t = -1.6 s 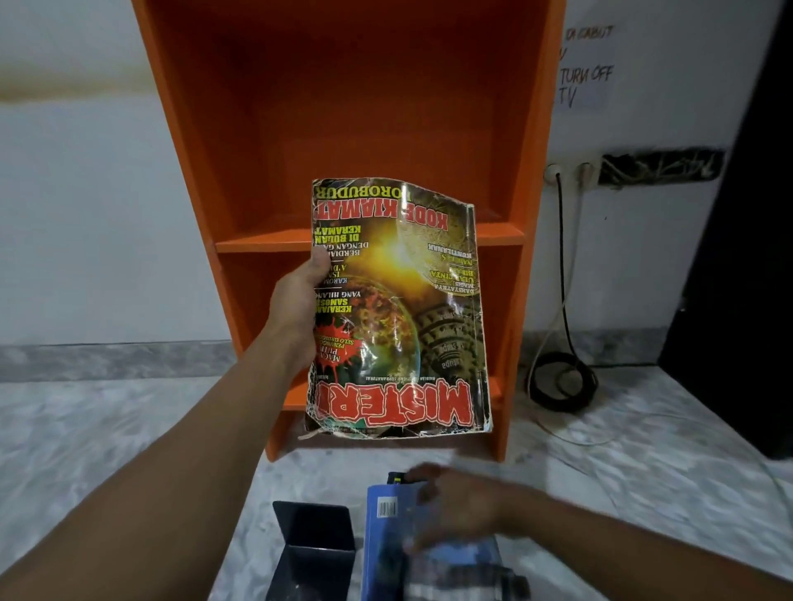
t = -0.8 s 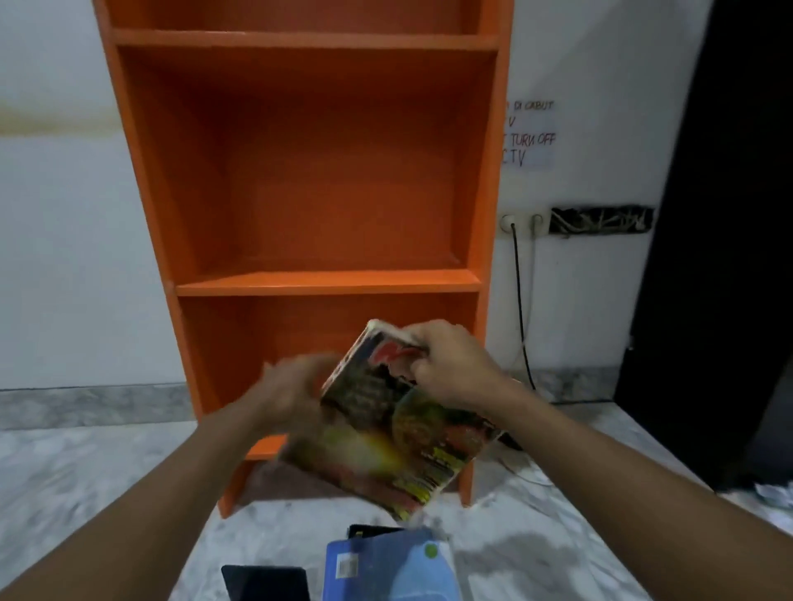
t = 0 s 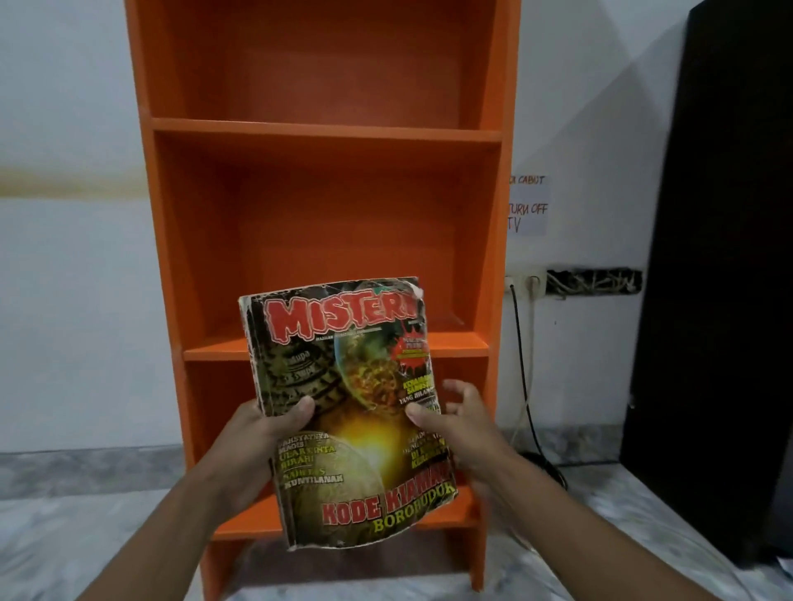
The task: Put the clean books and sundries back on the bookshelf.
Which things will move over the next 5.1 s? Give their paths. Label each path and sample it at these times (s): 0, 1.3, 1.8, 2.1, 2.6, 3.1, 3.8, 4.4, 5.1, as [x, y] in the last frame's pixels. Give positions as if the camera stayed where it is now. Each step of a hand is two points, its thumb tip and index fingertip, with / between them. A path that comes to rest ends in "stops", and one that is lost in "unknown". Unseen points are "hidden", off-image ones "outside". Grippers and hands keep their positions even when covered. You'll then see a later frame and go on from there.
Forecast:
Misteri magazine: [349, 413] [248, 263] [217, 250] [222, 253] [218, 251] [220, 250] [216, 330] stops
left hand: [320, 399]/[329, 394] [198, 303]/[193, 304] [182, 294]/[176, 293] [191, 290]/[179, 289] [186, 288]/[172, 307] [176, 306]/[147, 325] [228, 464]/[213, 474] [357, 596]/[356, 583] outside
right hand: [404, 410]/[430, 391] [285, 269]/[296, 280] [229, 308]/[244, 305] [208, 329]/[227, 320] [207, 327]/[223, 317] [219, 334]/[233, 323] [253, 383]/[256, 377] outside outside

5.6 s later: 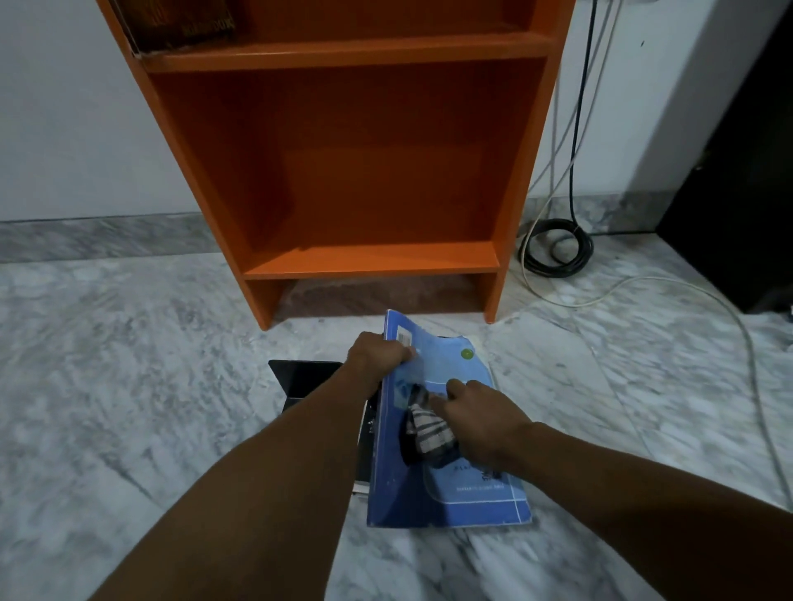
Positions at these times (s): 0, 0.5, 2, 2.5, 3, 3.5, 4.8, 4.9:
blue math textbook: [440, 440] [439, 284] [406, 162] [399, 211] [378, 229] [390, 217] [386, 196] [388, 192]
gray plaid cloth: [431, 429] [516, 120] [366, 208] [372, 152] [451, 48] outside [508, 143] [516, 143]
left hand: [413, 353]/[399, 359] [435, 202]/[443, 206] outside/[373, 26] [338, 41]/[381, 74] [323, 53]/[362, 93] [322, 44]/[370, 86] [309, 142]/[333, 149] [319, 119]/[329, 108]
right hand: [456, 427]/[430, 391] [533, 163]/[522, 136] [376, 237]/[338, 171] [401, 201]/[365, 107] [464, 111]/[466, 18] [463, 55]/outside [439, 176]/[438, 160] [448, 141]/[442, 155]

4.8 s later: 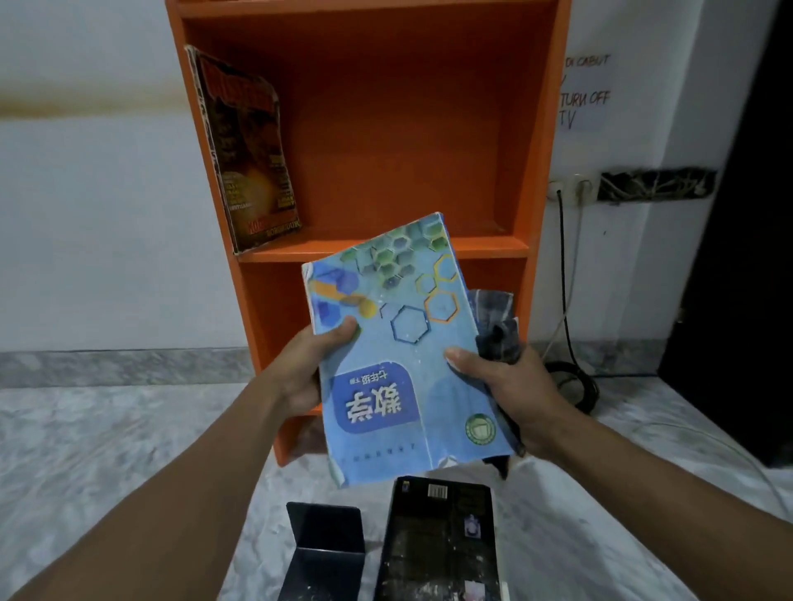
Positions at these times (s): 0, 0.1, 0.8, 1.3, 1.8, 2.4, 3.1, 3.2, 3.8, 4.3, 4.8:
blue math textbook: [406, 351] [407, 348] [369, 346] [401, 354] [427, 343] [428, 325] [410, 325] [400, 337] [379, 348] [369, 347] [411, 348]
gray plaid cloth: [498, 337] [503, 337] [498, 305] [447, 492] [424, 418] [412, 403] [403, 495] [419, 523] [409, 598] [409, 558] [409, 558]
left hand: [355, 323]/[370, 324] [363, 308]/[370, 298] [331, 308]/[336, 296] [374, 313]/[381, 302] [384, 292]/[401, 285] [372, 269]/[414, 279] [343, 269]/[392, 277] [338, 280]/[372, 287] [315, 292]/[337, 304] [301, 293]/[322, 308] [339, 340]/[315, 262]
right hand: [450, 353]/[449, 340] [456, 332]/[452, 335] [509, 308]/[494, 270] [469, 475]/[415, 452] [449, 429]/[394, 396] [425, 423]/[393, 389] [428, 485]/[386, 466] [441, 498]/[408, 490] [424, 569]/[405, 537] [477, 339]/[448, 371] [478, 327]/[474, 330]

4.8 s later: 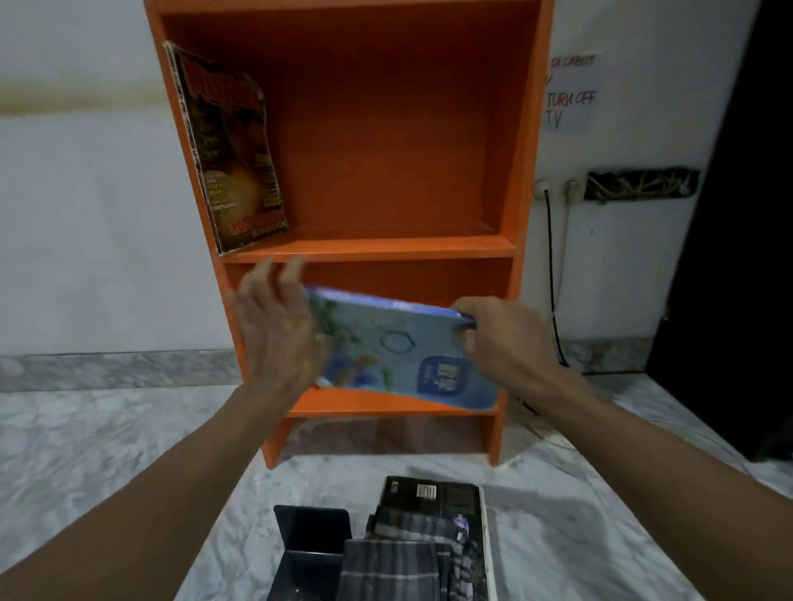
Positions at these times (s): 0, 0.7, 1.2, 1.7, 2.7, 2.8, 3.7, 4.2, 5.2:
blue math textbook: [396, 349] [418, 291] [370, 249] [250, 200] [265, 157] [263, 157] [245, 159] stops
left hand: [324, 341]/[298, 263] [384, 318]/[385, 316] [335, 309]/[340, 300] [260, 285]/[264, 279] [236, 199]/[217, 202] [234, 200]/[214, 202] [235, 208]/[221, 215] [225, 237]/[202, 234] [370, 442]/[367, 450]
right hand: [463, 328]/[459, 330] [472, 315]/[508, 299] [427, 285]/[423, 273] [329, 217]/[329, 211] [294, 185]/[300, 188] [292, 183]/[297, 188] [262, 213]/[270, 200] [264, 221]/[272, 199] [435, 441]/[448, 435]

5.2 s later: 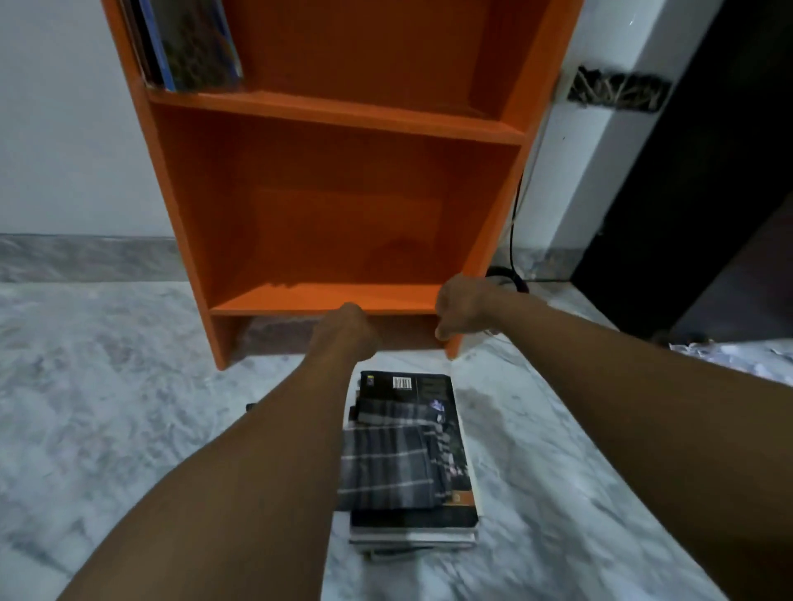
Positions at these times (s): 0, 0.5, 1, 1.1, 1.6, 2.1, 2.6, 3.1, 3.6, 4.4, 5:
gray plaid cloth: [390, 459] [391, 467] [453, 411] [451, 410] [467, 409] [508, 321] [606, 94] [583, 122] [620, 123] [596, 328] [487, 357]
black Cyber Law book: [415, 440] [415, 440] [409, 454] [406, 455] [407, 448] [405, 341] [454, 279] [422, 288] [427, 277] [437, 257] [447, 273]
left hand: [361, 338]/[357, 346] [359, 401]/[355, 404] [379, 404]/[358, 391] [376, 400]/[354, 391] [403, 375]/[399, 382] [378, 278]/[377, 268] [410, 182]/[416, 172] [368, 190]/[377, 182] [368, 179]/[373, 191] [386, 166]/[394, 179] [395, 170]/[406, 193]
right hand: [436, 335]/[454, 329] [388, 510]/[383, 424] [431, 430]/[446, 409] [429, 422]/[445, 404] [431, 422]/[447, 408] [456, 297]/[469, 285] [502, 157]/[509, 120] [449, 210]/[452, 154] [482, 187]/[479, 146] [431, 343]/[415, 338] [420, 355]/[403, 354]

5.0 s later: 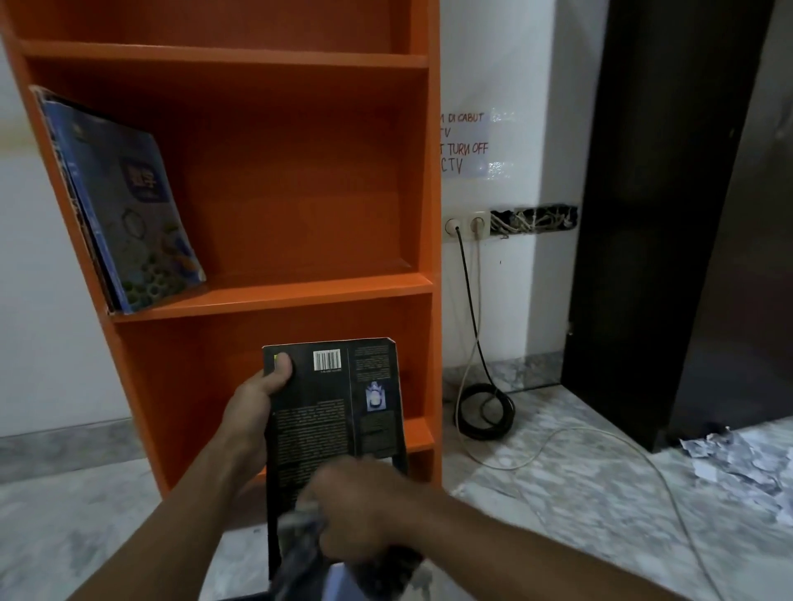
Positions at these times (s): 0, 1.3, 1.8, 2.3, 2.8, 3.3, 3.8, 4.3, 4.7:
gray plaid cloth: [310, 551] [329, 361] [312, 373] [285, 466] [308, 392] [330, 384] [372, 328] [303, 504] [285, 416]
black Cyber Law book: [335, 440] [338, 460] [342, 450] [324, 404] [322, 426] [333, 407] [306, 387] [295, 386] [313, 393]
left hand: [292, 350]/[314, 361] [294, 349]/[326, 366] [284, 342]/[316, 361] [271, 319]/[305, 342] [260, 316]/[288, 334] [324, 287]/[334, 323] [267, 359]/[276, 345] [250, 355]/[262, 346] [254, 352]/[284, 353]
right hand: [321, 531]/[306, 532] [339, 379]/[332, 356] [332, 378]/[309, 366] [307, 459]/[296, 462] [337, 408]/[327, 382] [327, 434]/[331, 336] [380, 355]/[374, 331] [323, 491]/[293, 473] [312, 434]/[283, 402]

